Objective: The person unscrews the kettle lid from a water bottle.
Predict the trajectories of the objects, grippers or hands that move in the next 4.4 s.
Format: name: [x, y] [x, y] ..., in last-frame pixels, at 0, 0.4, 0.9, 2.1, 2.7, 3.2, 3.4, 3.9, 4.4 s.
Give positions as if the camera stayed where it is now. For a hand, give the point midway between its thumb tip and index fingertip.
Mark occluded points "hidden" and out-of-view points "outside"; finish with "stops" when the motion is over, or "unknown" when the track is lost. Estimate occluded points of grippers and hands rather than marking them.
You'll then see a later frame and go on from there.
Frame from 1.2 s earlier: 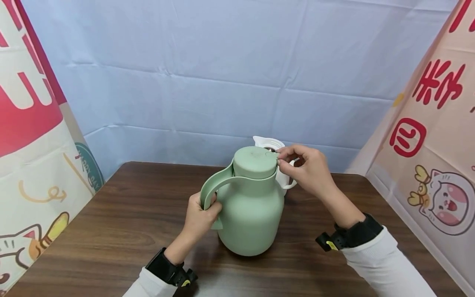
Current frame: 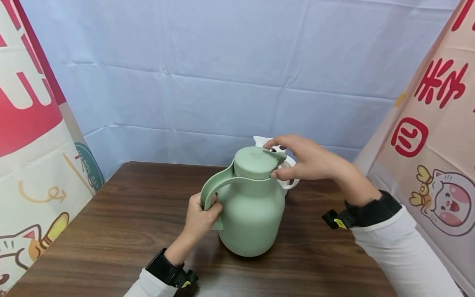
green and white kettle lid: [256, 162] [255, 162] [254, 163] [254, 158] [268, 158] [283, 156] [289, 159] [301, 170] [310, 182]
right hand: [274, 161] [258, 164] [248, 168] [247, 158] [262, 158] [278, 157] [284, 159] [298, 171] [306, 184]

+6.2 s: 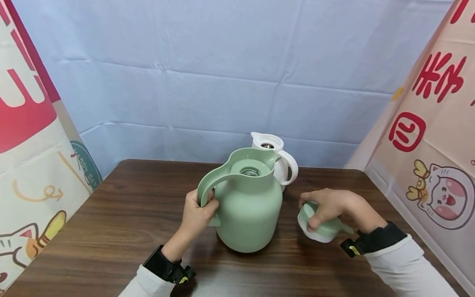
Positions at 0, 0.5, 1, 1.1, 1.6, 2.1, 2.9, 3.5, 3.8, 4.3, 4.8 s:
green and white kettle lid: [318, 223] [312, 217] [312, 211] [314, 209] [314, 210] [311, 212] [307, 218] [302, 227] [299, 229] [296, 232] [294, 234]
right hand: [310, 218] [315, 207] [321, 205] [324, 204] [323, 203] [322, 218] [317, 226] [311, 232] [308, 234] [305, 232] [301, 235]

